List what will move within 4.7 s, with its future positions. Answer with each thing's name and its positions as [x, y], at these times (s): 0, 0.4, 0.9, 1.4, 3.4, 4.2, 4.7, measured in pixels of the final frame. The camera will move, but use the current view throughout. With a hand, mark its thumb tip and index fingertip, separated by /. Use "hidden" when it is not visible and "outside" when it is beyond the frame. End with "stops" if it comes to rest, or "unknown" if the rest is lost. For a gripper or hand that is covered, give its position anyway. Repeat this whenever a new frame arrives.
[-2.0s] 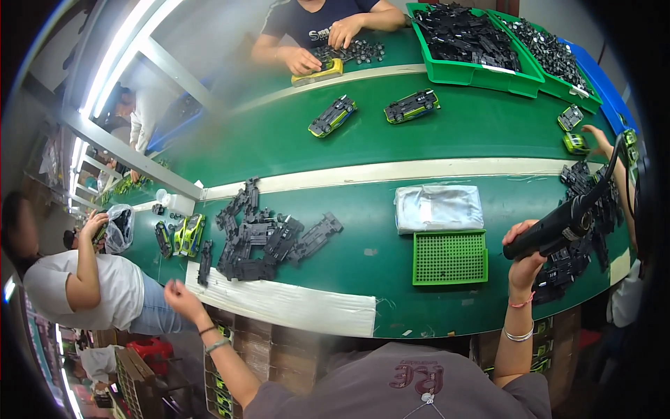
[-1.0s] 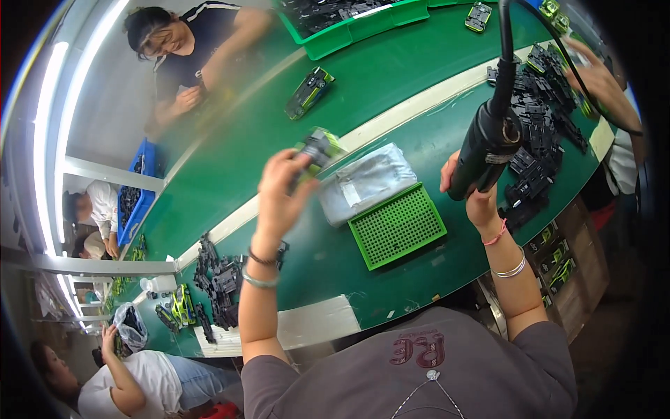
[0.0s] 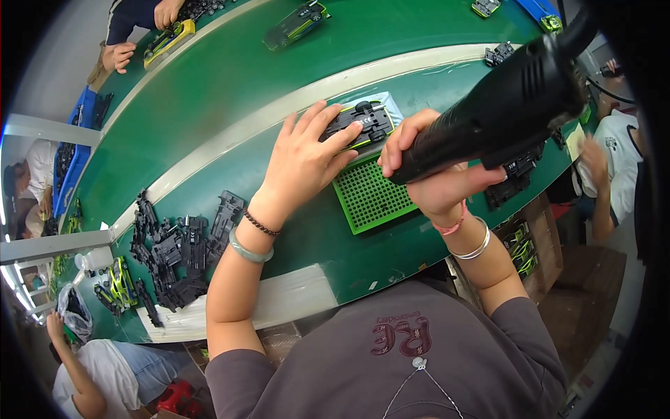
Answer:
black electric screwdriver: [487, 115] [469, 119] [460, 112] [485, 44] [424, 35] [482, 121] [476, 123]
left hand: [352, 154]/[357, 127] [353, 151]/[358, 125] [352, 153]/[359, 126] [351, 152]/[359, 125] [356, 151]/[373, 122] stops
right hand: [519, 189]/[408, 141] [496, 186]/[396, 144] [487, 185]/[382, 144] [526, 101]/[415, 57] [453, 55]/[384, 75] [516, 195]/[410, 139] [498, 189]/[404, 144]

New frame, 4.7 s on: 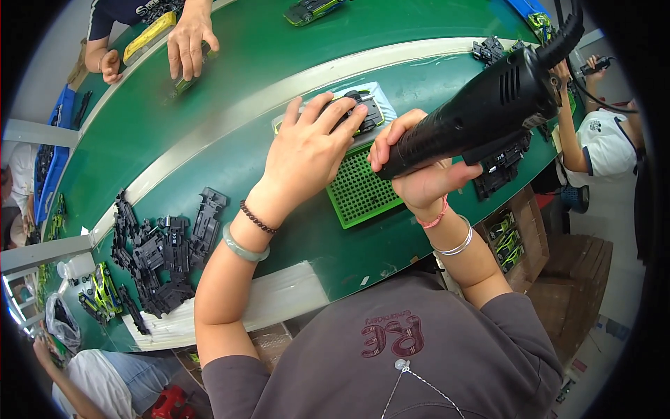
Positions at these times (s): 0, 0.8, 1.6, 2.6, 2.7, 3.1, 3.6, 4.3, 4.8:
black electric screwdriver: [471, 115] [492, 70] outside [366, 13] [366, 14] [307, 32] [281, 53] [473, 23] [488, 103]
lime green toy car: [345, 116] [323, 125] [308, 138] [319, 130] [318, 130] [328, 129] [334, 124] [315, 130] [294, 118]
left hand: [349, 139]/[362, 110] [300, 159]/[293, 99] [285, 167]/[279, 119] [291, 159]/[285, 119] [291, 162]/[287, 120] [290, 163]/[284, 123] [296, 167]/[281, 131] [292, 171]/[284, 119] [265, 152]/[256, 100]
right hand: [494, 181]/[396, 136] [508, 142]/[396, 95] [494, 39]/[337, 39] [418, 76]/[286, 78] [421, 84]/[286, 79] [338, 88]/[262, 93] [299, 72]/[269, 113] [511, 92]/[401, 56] [492, 138]/[455, 99]

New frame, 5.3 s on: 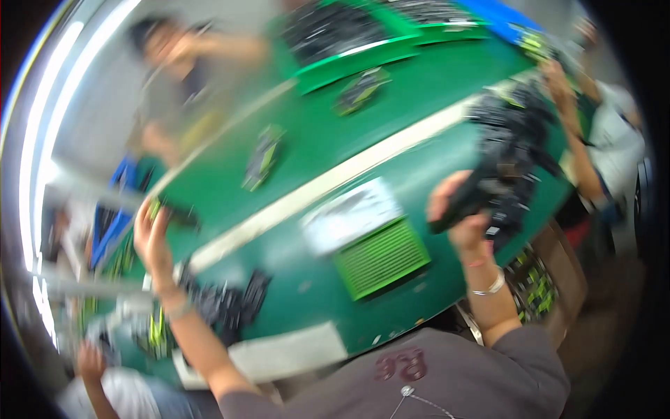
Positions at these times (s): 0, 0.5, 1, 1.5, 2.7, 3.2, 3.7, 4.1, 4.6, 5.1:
black electric screwdriver: [471, 196] [479, 190] [484, 192] [482, 192] [487, 198] [486, 187] [476, 197] [476, 194] [483, 202] [482, 203]
lime green toy car: [176, 214] [194, 215] [245, 135] [175, 255] [262, 112] [262, 112] [262, 112] [262, 112] [266, 106] [191, 190]
lime green toy car: hidden hidden [454, 119] [454, 119] [454, 119] [386, 138] [155, 337] [159, 332] [115, 361] [115, 361]
left hand: [160, 212]/[153, 198] [192, 198]/[187, 190] [241, 141]/[240, 131] [162, 230]/[160, 233] [428, 100]/[441, 83] [379, 137]/[379, 116] [165, 331]/[155, 340] [176, 305]/[158, 314] [273, 112]/[270, 102] [187, 200]/[182, 192]
right hand: [475, 221]/[446, 190] [498, 216]/[457, 183] [500, 216]/[461, 184] [494, 220]/[456, 185] [490, 236]/[455, 194] [503, 209]/[462, 179] [476, 231]/[446, 188] [484, 223]/[454, 184] [490, 238]/[456, 194] [487, 238]/[455, 192]

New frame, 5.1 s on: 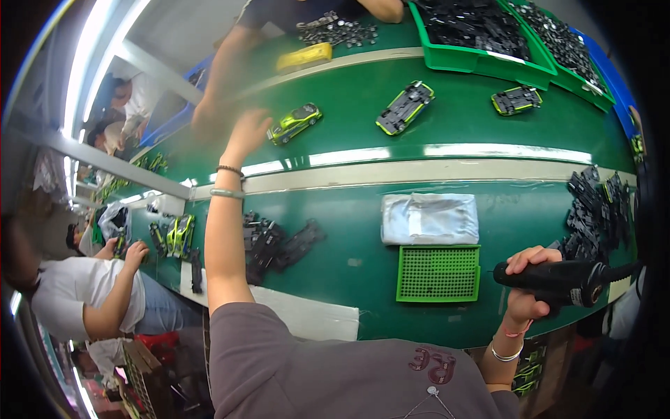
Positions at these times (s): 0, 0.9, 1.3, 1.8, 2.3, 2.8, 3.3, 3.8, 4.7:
black electric screwdriver: [550, 281] [554, 274] [552, 266] [556, 242] [560, 235] [522, 184] [515, 235] stops
lime green toy car: [294, 123] [294, 123] [293, 137] [173, 317] [203, 339] [206, 370] [213, 404] [222, 414] [202, 402]
cardboard tray with clear compartments: [209, 362] [209, 362] [209, 362] [209, 362] [209, 362] [209, 362] [253, 380] [281, 357] [276, 346]
left hand: [270, 119]/[268, 109] [332, 89]/[322, 77] [330, 117]/[325, 99] [180, 331]/[167, 321] [203, 334]/[200, 339] [200, 364]/[199, 371] [338, 389]/[336, 379] [218, 415]/[227, 414] [199, 402]/[209, 404]
right hand: [540, 318]/[535, 255] [549, 311]/[538, 250] [556, 300]/[540, 242] [577, 268]/[549, 216] [580, 256]/[553, 212] [518, 205]/[539, 184] [286, 332]/[284, 312] [340, 275]/[349, 261] [341, 257]/[352, 252]

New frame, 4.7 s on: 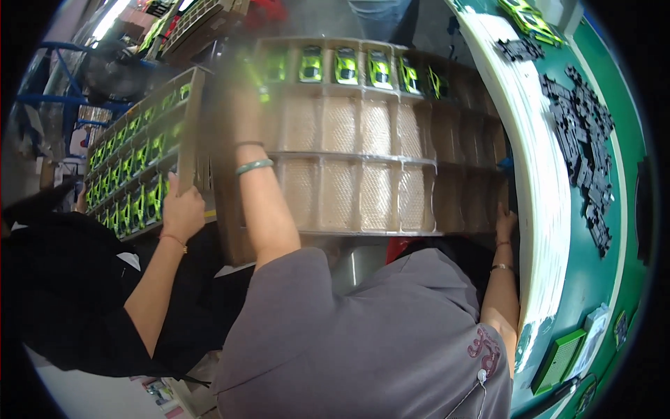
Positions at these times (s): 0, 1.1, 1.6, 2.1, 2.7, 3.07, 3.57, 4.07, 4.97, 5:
lime green toy car: [254, 80] [355, 91] [378, 87] [353, 91] [353, 91] [353, 91] [353, 91] [353, 91] hidden hidden
cardboard tray with clear compartments: [372, 141] [389, 151] [383, 152] [370, 153] [358, 157] [361, 149] [370, 150] [405, 161] hidden hidden
flat brown cardboard box: [230, 209] [230, 209] [230, 209] [231, 194] [222, 182] [222, 174] [231, 180] [269, 159] hidden hidden
left hand: [247, 76]/[249, 89] [353, 95]/[341, 98] [399, 77]/[385, 72] [223, 166]/[222, 182] [202, 177]/[202, 196] [199, 173]/[206, 186] [214, 174]/[220, 184] [294, 99]/[288, 98] unknown
right hand: [499, 202]/[502, 211] [504, 194]/[512, 199] [500, 198]/[510, 200] [503, 193]/[508, 201] [451, 190]/[460, 199] [457, 181]/[433, 189] [467, 183]/[444, 186] [450, 265]/[433, 254] [542, 406]/[550, 414] [543, 402]/[553, 412]

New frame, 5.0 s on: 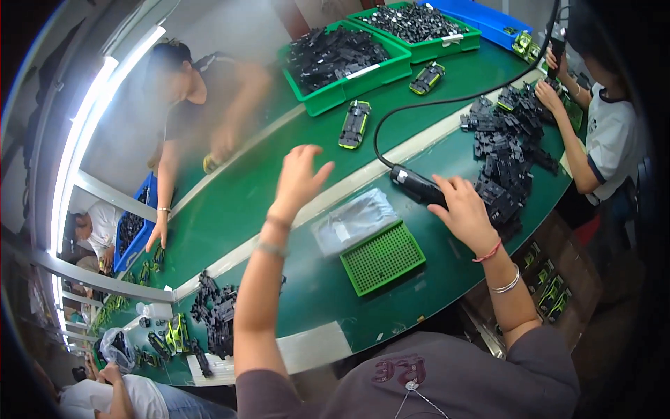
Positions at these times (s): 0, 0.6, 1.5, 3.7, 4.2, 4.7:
black electric screwdriver: [424, 188] [427, 132] [457, 169] [457, 198] [451, 172] [393, 145]
lime green toy car: hidden [262, 170] [353, 218] stops
left hand: [328, 166]/[320, 152] [295, 168]/[286, 162] [348, 242]/[345, 216] [350, 238]/[350, 213] stops
right hand: [438, 208]/[439, 177] [432, 162]/[435, 134] [445, 201]/[442, 176] [462, 239]/[415, 211] [509, 218]/[416, 174] [423, 171]/[368, 165]

